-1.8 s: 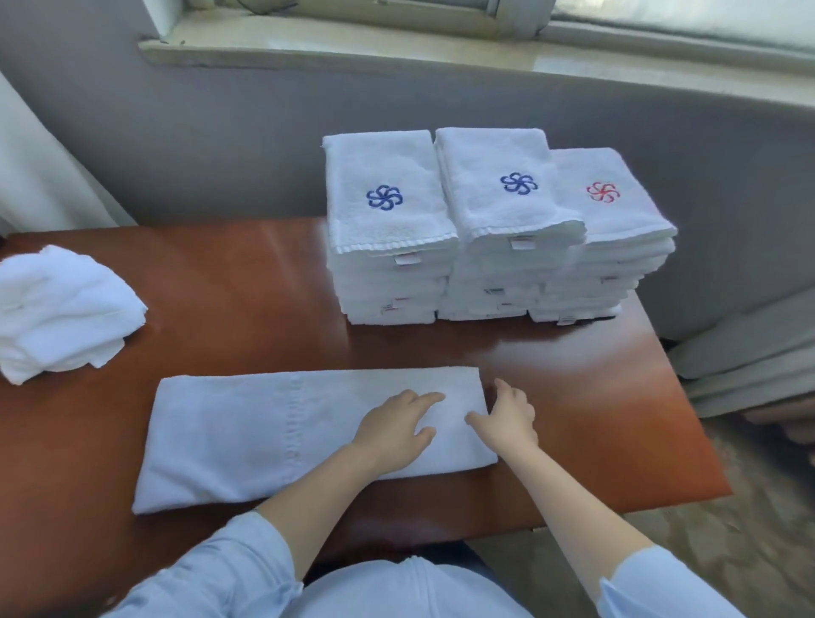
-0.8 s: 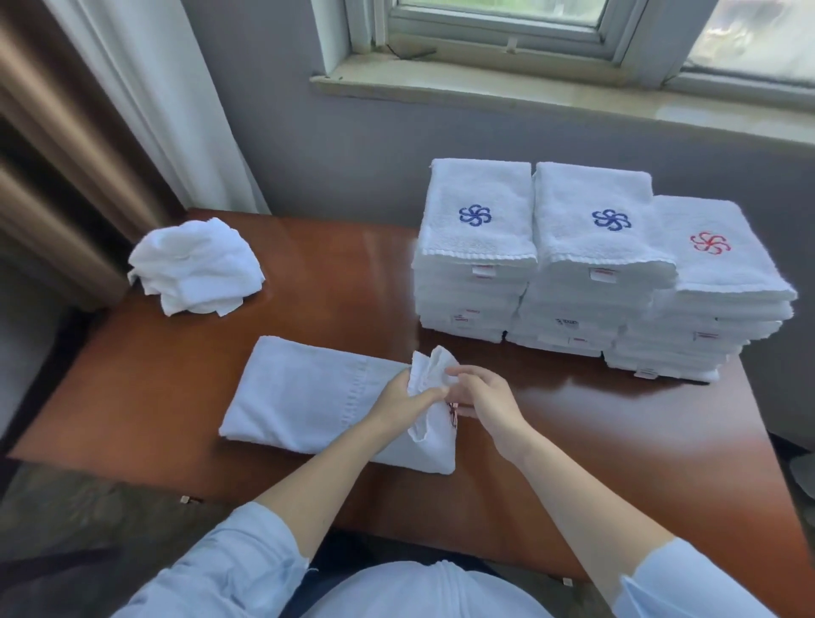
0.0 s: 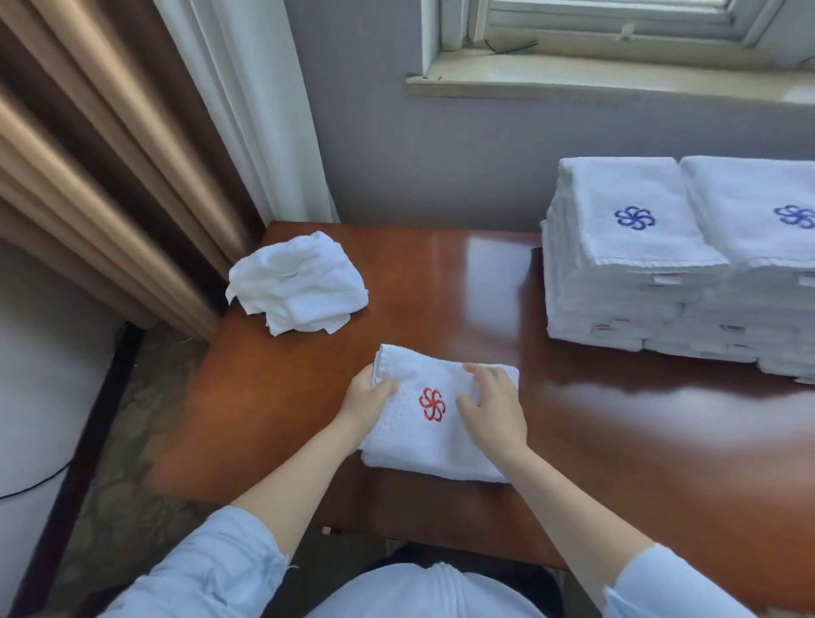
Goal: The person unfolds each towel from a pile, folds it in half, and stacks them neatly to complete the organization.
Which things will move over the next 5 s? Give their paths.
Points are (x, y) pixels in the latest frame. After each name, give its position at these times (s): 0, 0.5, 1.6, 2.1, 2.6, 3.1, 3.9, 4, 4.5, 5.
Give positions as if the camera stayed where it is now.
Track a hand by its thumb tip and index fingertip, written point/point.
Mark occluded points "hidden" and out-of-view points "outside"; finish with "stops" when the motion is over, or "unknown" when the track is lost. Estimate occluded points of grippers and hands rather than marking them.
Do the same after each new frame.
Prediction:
white towel with red flower logo: (439, 415) (437, 417) (458, 433) (488, 450) (498, 445) (715, 466) outside outside outside outside
left hand: (394, 383)/(403, 374) (408, 394)/(416, 362) (424, 427)/(429, 393) (455, 440)/(452, 402) (473, 427)/(494, 389) (643, 445)/(709, 407) outside outside outside outside
right hand: (466, 396)/(464, 366) (468, 417)/(472, 377) (494, 423)/(519, 378) (525, 463)/(559, 453) (547, 463)/(564, 417) (789, 512)/outside outside outside outside outside

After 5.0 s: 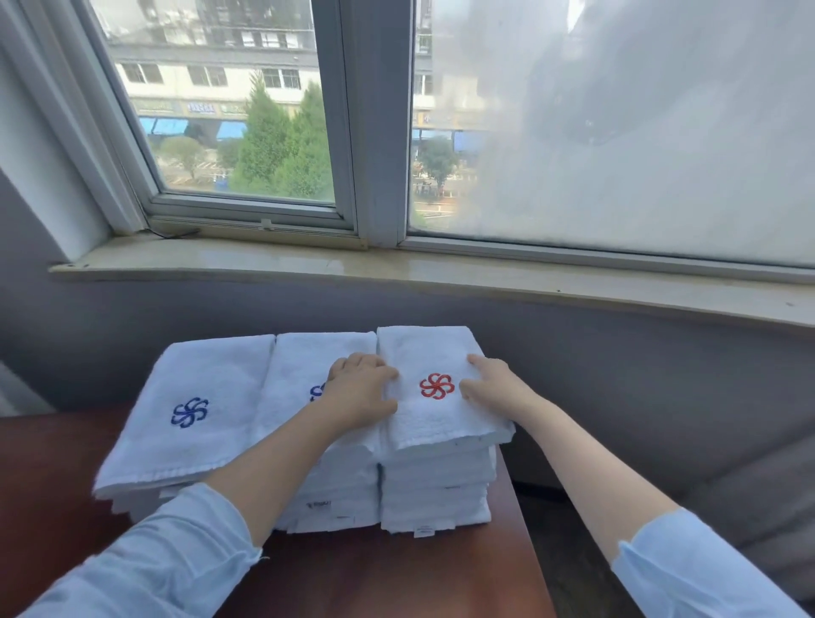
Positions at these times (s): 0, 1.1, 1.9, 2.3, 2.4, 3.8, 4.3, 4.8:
left hand: (392, 397)/(397, 368) outside outside outside outside outside outside outside
right hand: (464, 383)/(466, 364) outside outside outside outside outside outside outside

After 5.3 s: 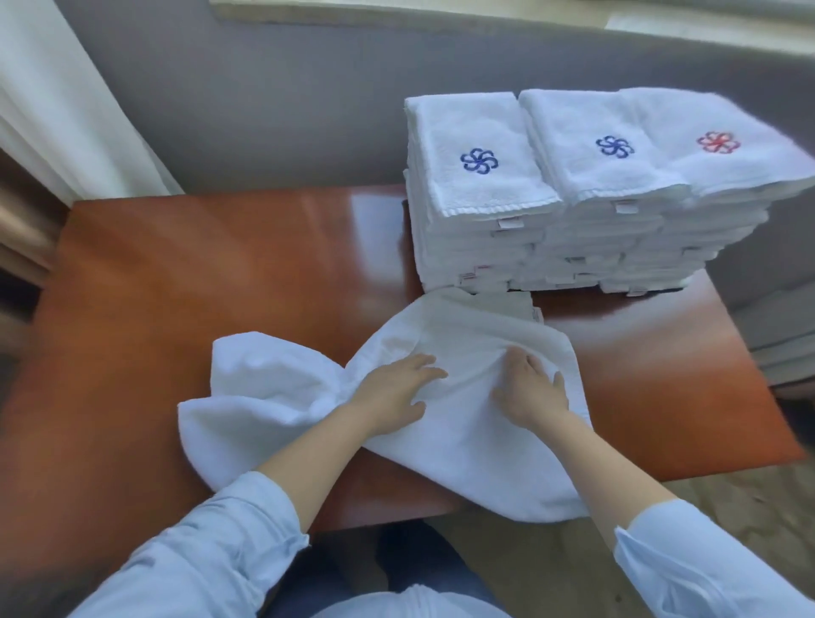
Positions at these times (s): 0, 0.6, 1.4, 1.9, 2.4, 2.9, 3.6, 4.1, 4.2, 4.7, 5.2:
white towel with red flower logo: (401, 405) (419, 393) (351, 431) (314, 413) (317, 406) (304, 405) (294, 405) (277, 421) (279, 422) (297, 407) (316, 411)
left hand: (421, 401)/(444, 368) (277, 446)/(278, 397) (274, 379)/(274, 399) (157, 340)/(163, 293) (232, 454)/(211, 358) (147, 489)/(179, 368) (159, 450)/(180, 452) (223, 440)/(214, 439) (261, 437)/(265, 428) (362, 435)/(363, 412) (378, 345)/(399, 314)
right hand: (502, 387)/(518, 347) (334, 429)/(314, 397) (321, 335)/(331, 335) (308, 352)/(297, 326) (292, 423)/(285, 374) (281, 397)/(285, 343) (242, 430)/(238, 386) (311, 434)/(307, 404) (344, 440)/(344, 407) (424, 445)/(419, 416) (481, 357)/(473, 330)

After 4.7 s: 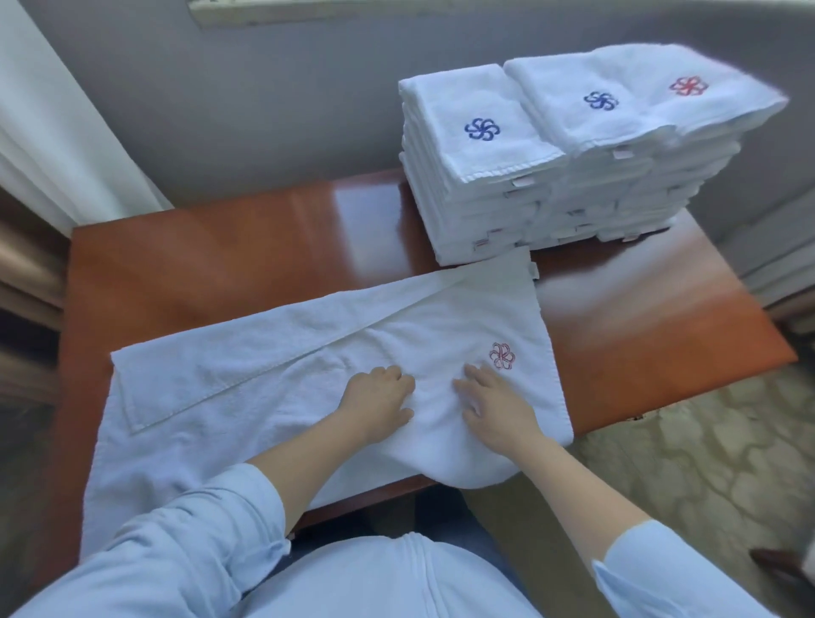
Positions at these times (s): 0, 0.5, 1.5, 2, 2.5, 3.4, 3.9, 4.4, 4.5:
white towel with red flower logo: (344, 389) (362, 390) (392, 370) (381, 395) (366, 394) (416, 394) (401, 395) (368, 397) (361, 398)
left hand: (409, 404)/(405, 384) (407, 319)/(420, 289) (360, 254)/(367, 254) (380, 320)/(385, 319) (406, 367)/(409, 336) (390, 388)/(386, 361) (234, 424)/(238, 395) (207, 403)/(213, 402) (189, 408)/(192, 406)
right hand: (469, 403)/(456, 379) (506, 315)/(492, 292) (529, 232)/(520, 225) (538, 297)/(530, 292) (508, 364)/(493, 333) (466, 361)/(448, 333) (311, 392)/(289, 369) (283, 385)/(269, 372) (281, 380)/(270, 374)

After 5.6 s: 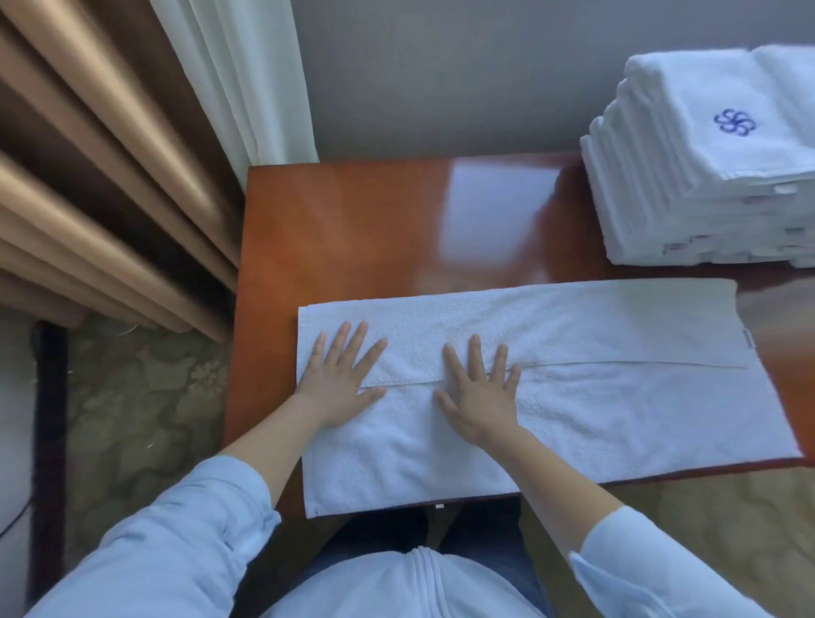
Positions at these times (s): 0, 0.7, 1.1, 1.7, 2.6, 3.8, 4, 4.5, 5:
white towel with red flower logo: (528, 389) (538, 396) (552, 417) (546, 411) (496, 364) (534, 365) (547, 363) (556, 361) (526, 361)
left hand: (383, 383)/(381, 335) (345, 537)/(349, 504) (350, 524)/(342, 532) (289, 472)/(307, 459) (380, 361)/(415, 339) (640, 404)/(647, 384) (648, 393)/(641, 383) (650, 324)/(646, 301) (548, 367)/(537, 332)
right hand: (439, 387)/(449, 343) (461, 504)/(455, 449) (524, 505)/(496, 492) (533, 424)/(509, 410) (505, 352)/(500, 328) (741, 460)/(719, 435) (720, 420)/(714, 412) (751, 336)/(736, 315) (636, 362)/(615, 345)

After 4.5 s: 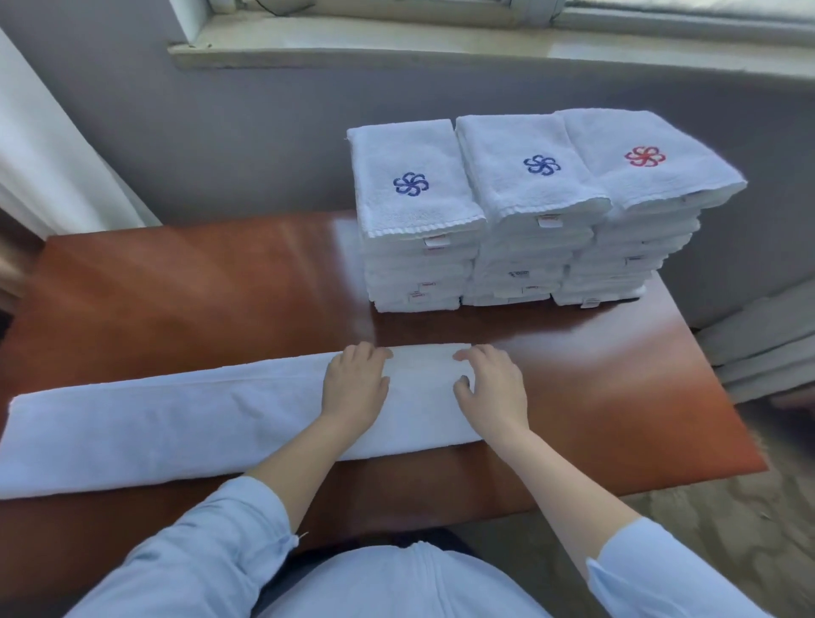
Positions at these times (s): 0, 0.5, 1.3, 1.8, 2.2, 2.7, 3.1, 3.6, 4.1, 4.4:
white towel with red flower logo: (261, 417) (254, 417) (230, 419) (223, 419) (237, 416) (298, 407) (327, 407) (318, 409) stops
left hand: (384, 372)/(388, 348) (283, 421)/(285, 385) (36, 452)/(33, 413) (31, 451)/(1, 450) (46, 420)/outside (182, 389)/(188, 341) (257, 450)/(247, 382) (336, 405)/(344, 371) (407, 414)/(422, 384) (420, 391)/(424, 375)
right hand: (467, 379)/(458, 358) (357, 412)/(345, 396) (112, 449)/(113, 408) (107, 454)/(111, 407) (91, 423)/(103, 409) (251, 395)/(241, 391) (292, 407)/(306, 368) (397, 401)/(405, 369) (453, 418)/(482, 375) (448, 390)/(459, 384)

